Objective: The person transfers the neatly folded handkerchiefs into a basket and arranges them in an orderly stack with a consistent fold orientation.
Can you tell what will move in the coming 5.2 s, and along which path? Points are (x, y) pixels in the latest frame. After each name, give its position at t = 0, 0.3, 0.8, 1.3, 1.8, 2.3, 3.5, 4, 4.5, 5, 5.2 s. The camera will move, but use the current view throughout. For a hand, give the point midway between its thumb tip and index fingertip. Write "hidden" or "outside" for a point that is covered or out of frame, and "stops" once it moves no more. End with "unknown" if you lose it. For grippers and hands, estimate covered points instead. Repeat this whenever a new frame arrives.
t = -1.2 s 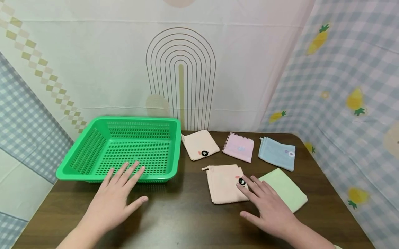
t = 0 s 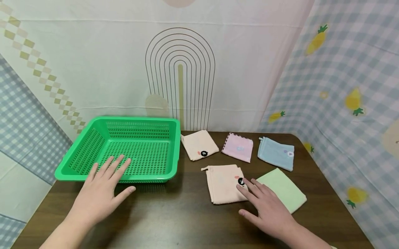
left hand: (135, 173) (131, 170) (122, 168) (116, 166) (113, 164) unknown
right hand: (239, 198) (239, 197) (238, 197) (238, 196) (238, 195) (238, 194) (240, 190) (238, 188) stops

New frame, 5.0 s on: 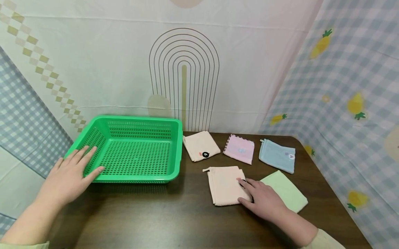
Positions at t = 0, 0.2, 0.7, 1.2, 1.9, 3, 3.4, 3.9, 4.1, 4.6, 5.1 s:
right hand: (239, 188) (240, 187) (240, 185) (239, 184) (237, 183) (235, 183) (235, 182) (235, 182) (235, 181) (234, 181) (235, 184)

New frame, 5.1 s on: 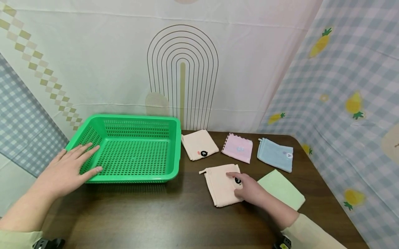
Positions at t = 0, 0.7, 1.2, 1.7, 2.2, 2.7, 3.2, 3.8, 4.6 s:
folded pale peach handkerchief with black emblem: (224, 185) (224, 184) (224, 184) (225, 182) (226, 179) (229, 173) (228, 166) (222, 161) (212, 156)
right hand: (234, 183) (233, 183) (231, 181) (232, 177) (233, 173) (236, 167) (238, 161) (233, 157) (223, 151)

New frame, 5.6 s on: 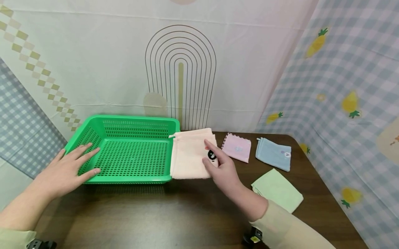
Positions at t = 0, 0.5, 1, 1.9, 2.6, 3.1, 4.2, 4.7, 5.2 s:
folded pale peach handkerchief with black emblem: (194, 155) (187, 155) (179, 155) (171, 155) (165, 154) (162, 153) (157, 153) (153, 151) (149, 149)
right hand: (205, 149) (198, 149) (191, 150) (183, 151) (177, 149) (174, 149) (166, 148) (163, 146) (159, 144)

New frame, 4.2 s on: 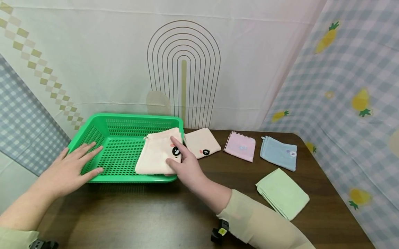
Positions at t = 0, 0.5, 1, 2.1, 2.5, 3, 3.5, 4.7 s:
folded pale peach handkerchief with black emblem: (160, 153) (156, 151) (152, 149) (146, 147) (144, 147) (143, 147) (142, 146) (145, 149)
right hand: (170, 147) (166, 146) (162, 143) (153, 141) (151, 141) (149, 142) (147, 140) (152, 143)

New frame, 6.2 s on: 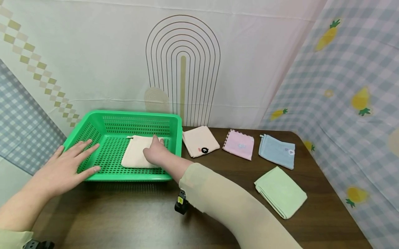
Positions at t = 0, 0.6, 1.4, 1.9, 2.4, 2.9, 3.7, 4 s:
right hand: (153, 141) (146, 138) (137, 143) (142, 148) (150, 152) (160, 157) (179, 164) (184, 165)

